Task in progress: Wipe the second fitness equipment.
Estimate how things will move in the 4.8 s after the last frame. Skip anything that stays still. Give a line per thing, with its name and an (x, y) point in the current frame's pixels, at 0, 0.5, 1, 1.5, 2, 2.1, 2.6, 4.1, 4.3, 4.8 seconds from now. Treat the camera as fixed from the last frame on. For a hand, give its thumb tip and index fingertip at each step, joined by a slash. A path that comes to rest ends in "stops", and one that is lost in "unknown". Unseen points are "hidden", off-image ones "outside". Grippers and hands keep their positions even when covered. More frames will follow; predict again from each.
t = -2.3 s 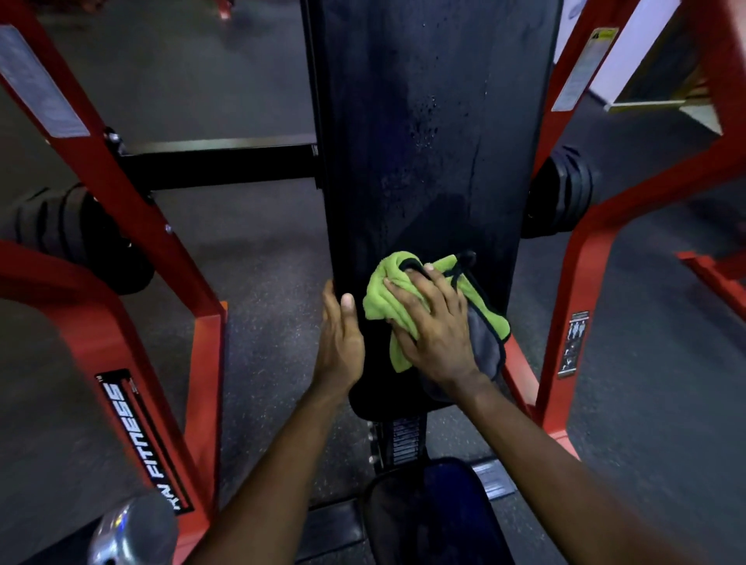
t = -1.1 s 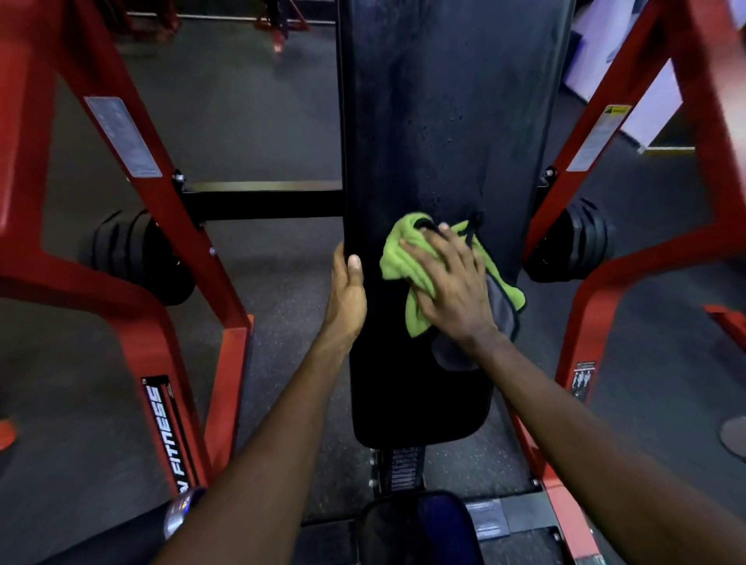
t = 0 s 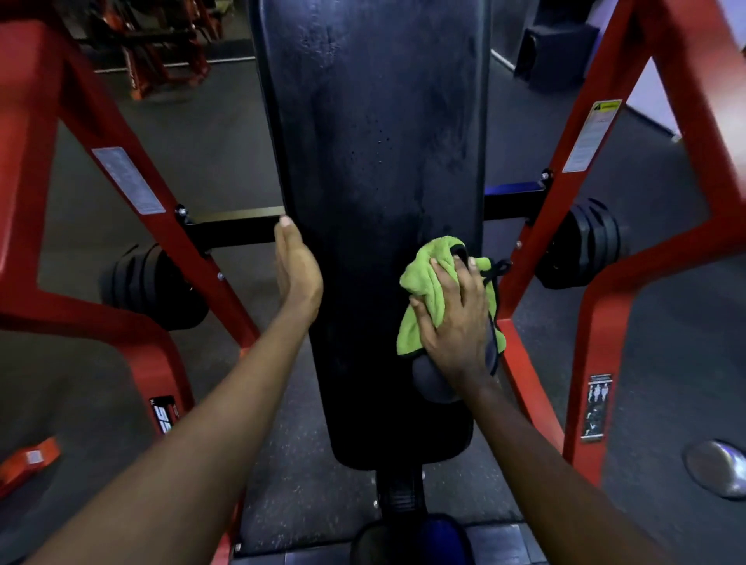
green and grey cleaning cloth: (449, 309) (451, 283) (424, 259) (411, 223) (391, 160) (405, 117) (402, 103) (375, 42) (396, 36) (428, 36)
left hand: (283, 222)/(285, 219) (278, 224)/(279, 224) (281, 226)/(285, 229) (279, 226)/(281, 226) (281, 221)/(288, 223) (281, 223)/(292, 226) (281, 224)/(294, 223) (265, 118)/(279, 127) stops
right hand: (414, 295)/(435, 260) (410, 277)/(423, 238) (389, 257)/(373, 211) (374, 225)/(365, 174) (350, 147)/(350, 98) (364, 107)/(374, 57) (357, 92)/(368, 43) (333, 31)/outside (349, 9)/outside outside

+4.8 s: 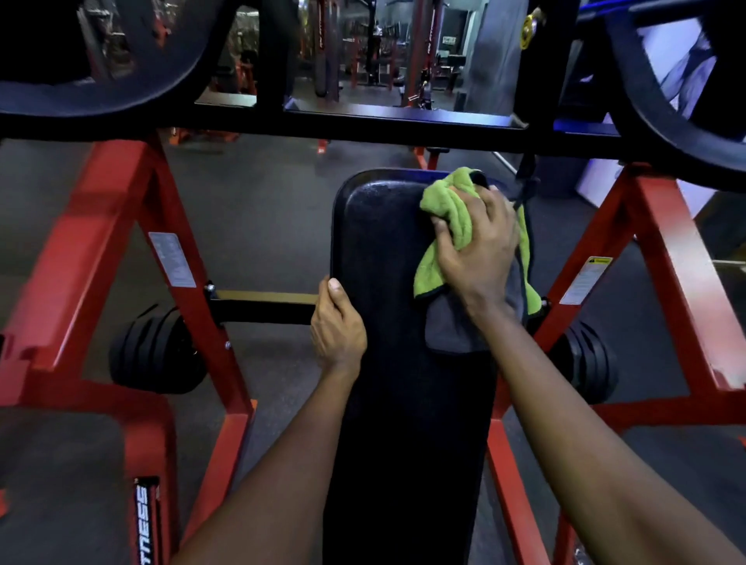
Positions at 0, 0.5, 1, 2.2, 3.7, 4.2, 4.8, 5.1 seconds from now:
green and grey cleaning cloth: (472, 250) (489, 276) (503, 278) (514, 285) (486, 479) (472, 500) (463, 534) (462, 553)
left hand: (331, 284)/(334, 280) (365, 260)/(350, 225) (428, 211)/(426, 172) (456, 223)/(448, 181) (476, 332)/(499, 307) (485, 377)/(504, 358) (480, 432)/(497, 406) (480, 441)/(496, 412)
right hand: (440, 218)/(458, 190) (470, 245)/(488, 222) (496, 245)/(513, 222) (517, 253)/(530, 237) (490, 450)/(499, 438) (482, 473)/(487, 463) (479, 512)/(482, 509) (482, 524)/(481, 519)

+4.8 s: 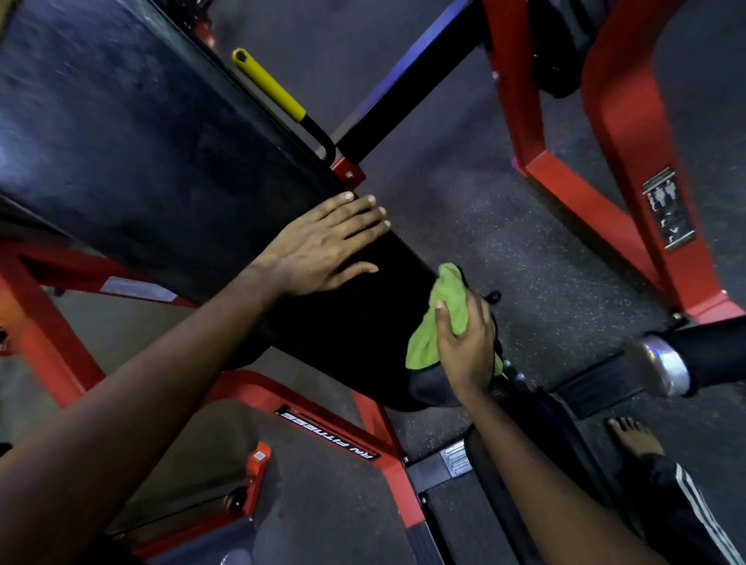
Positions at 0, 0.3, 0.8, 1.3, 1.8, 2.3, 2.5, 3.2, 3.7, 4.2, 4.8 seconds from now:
green and grey cleaning cloth: (444, 331) (456, 343) (478, 365) (472, 369) (471, 368) (463, 394) (448, 402) (424, 419) (423, 447) (488, 433) (324, 350)
left hand: (371, 253)/(378, 209) (378, 259)/(385, 215) (409, 296)/(414, 250) (434, 333)/(450, 287) (448, 338)/(459, 298) (453, 340)/(471, 304) (458, 348)/(478, 313) (450, 357)/(474, 328) (441, 362)/(468, 338) (385, 360)/(392, 336) (154, 376)/(165, 343)
right hand: (445, 306)/(460, 295) (458, 311)/(468, 302) (488, 335)/(493, 335) (474, 352)/(490, 335) (467, 354)/(483, 336) (477, 379)/(495, 370) (468, 386)/(482, 378) (452, 397)/(454, 390) (442, 411)/(440, 408) (469, 369)/(492, 376) (170, 285)/(279, 236)

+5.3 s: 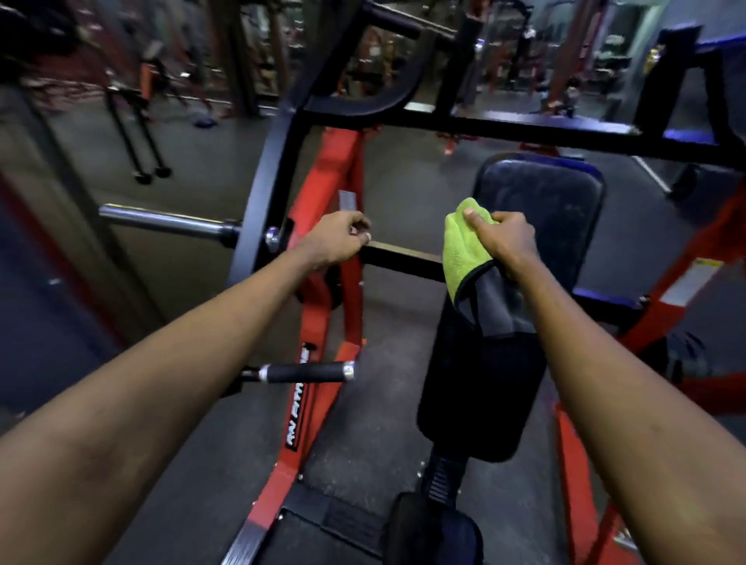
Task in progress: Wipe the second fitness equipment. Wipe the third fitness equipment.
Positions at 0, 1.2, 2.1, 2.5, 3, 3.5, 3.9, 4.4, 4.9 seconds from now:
green and grey cleaning cloth: (480, 270) (157, 216) (153, 154) (149, 141) (193, 124) (226, 114) (242, 106) (245, 92) (206, 93)
left hand: (366, 237)/(367, 230) outside (29, 152)/(35, 147) (63, 123)/(71, 120) (127, 107)/(134, 106) (164, 92)/(169, 91) (186, 89)/(189, 89) (186, 84)/(185, 86) (146, 83)/(144, 84)
right hand: (468, 208)/(486, 217) (90, 140)/(142, 149) (107, 95)/(150, 104) (118, 87)/(156, 97) (171, 81)/(201, 92) (211, 77)/(234, 87) (229, 71)/(248, 79) (232, 64)/(245, 71) (187, 67)/(195, 76)

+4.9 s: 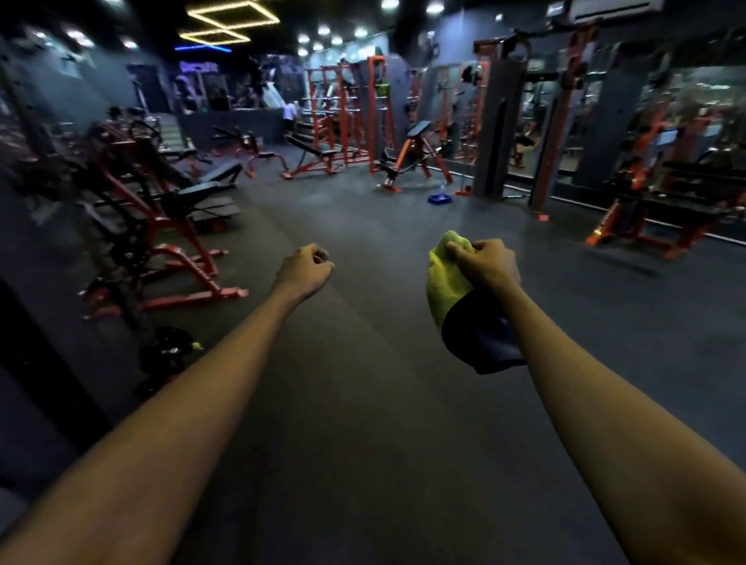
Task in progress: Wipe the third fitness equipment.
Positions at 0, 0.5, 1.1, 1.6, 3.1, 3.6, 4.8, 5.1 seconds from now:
green and grey cleaning cloth: (466, 305) (368, 246) (325, 205) (292, 179) (228, 149) (210, 149) (158, 146) (160, 152)
left hand: (328, 266)/(325, 266) (263, 238)/(259, 235) (247, 202)/(240, 200) (232, 172)/(226, 170) (191, 150)/(188, 149) (177, 151)/(174, 150) (152, 143)/(145, 138) (151, 142)/(143, 139)
right hand: (441, 239)/(454, 252) (346, 205)/(353, 216) (307, 175)/(314, 182) (277, 154)/(283, 161) (217, 135)/(222, 141) (199, 138)/(205, 142) (156, 145)/(154, 142) (158, 152)/(155, 148)

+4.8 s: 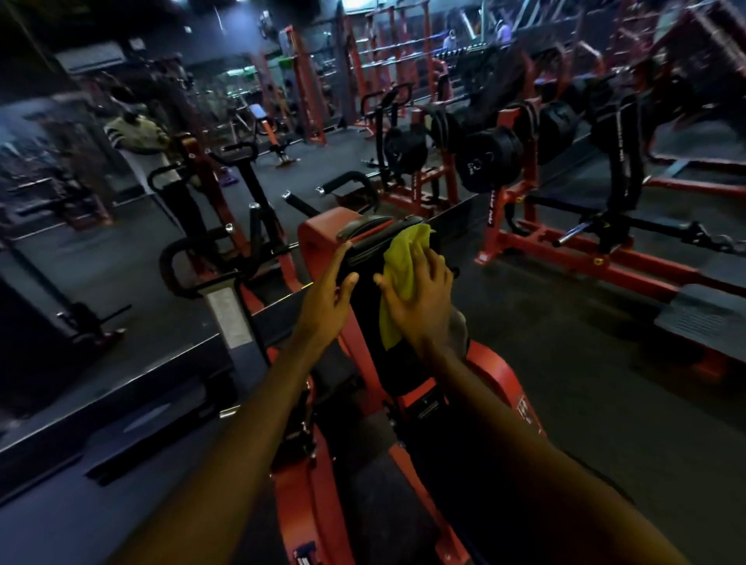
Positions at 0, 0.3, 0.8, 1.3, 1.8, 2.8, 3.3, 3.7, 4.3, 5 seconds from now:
green and grey cleaning cloth: (407, 280) (411, 299) (434, 300) (438, 301) (441, 298) (445, 305) (444, 317) (453, 326) (448, 337) (449, 350)
left hand: (356, 275)/(349, 244) (357, 271)/(347, 244) (375, 271)/(343, 246) (404, 260)/(387, 230) (402, 259)/(387, 229) (421, 272)/(404, 231) (423, 273)/(407, 233) (422, 271)/(405, 230) (413, 277)/(396, 236) (394, 298)/(354, 266)
right hand: (384, 281)/(412, 252) (394, 301)/(410, 274) (426, 282)/(440, 261) (427, 298)/(438, 270) (431, 292)/(439, 265) (436, 305)/(440, 276) (435, 316)/(440, 291) (452, 307)/(448, 295) (449, 313)/(449, 305) (454, 322)/(453, 317)

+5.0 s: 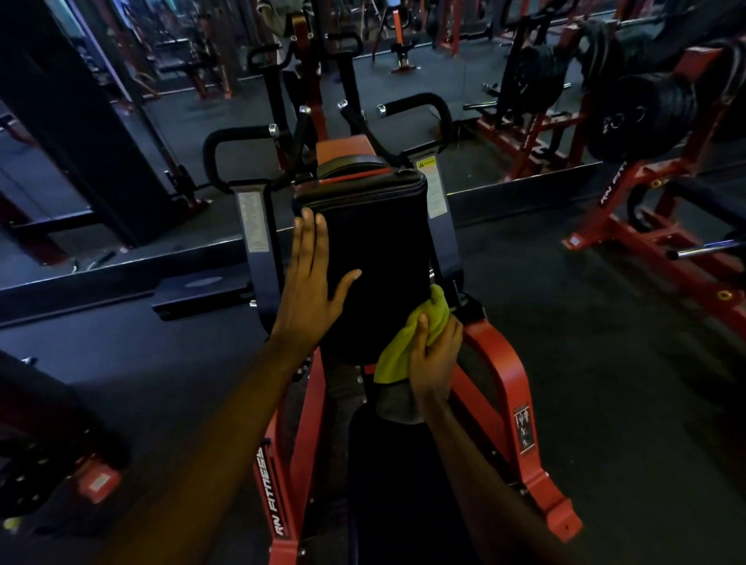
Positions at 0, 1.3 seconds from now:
green and grey cleaning cloth: (411, 344) (355, 372)
left hand: (355, 267)/(312, 216) (337, 315)/(320, 270)
right hand: (426, 317)/(437, 309) (352, 357)/(385, 349)

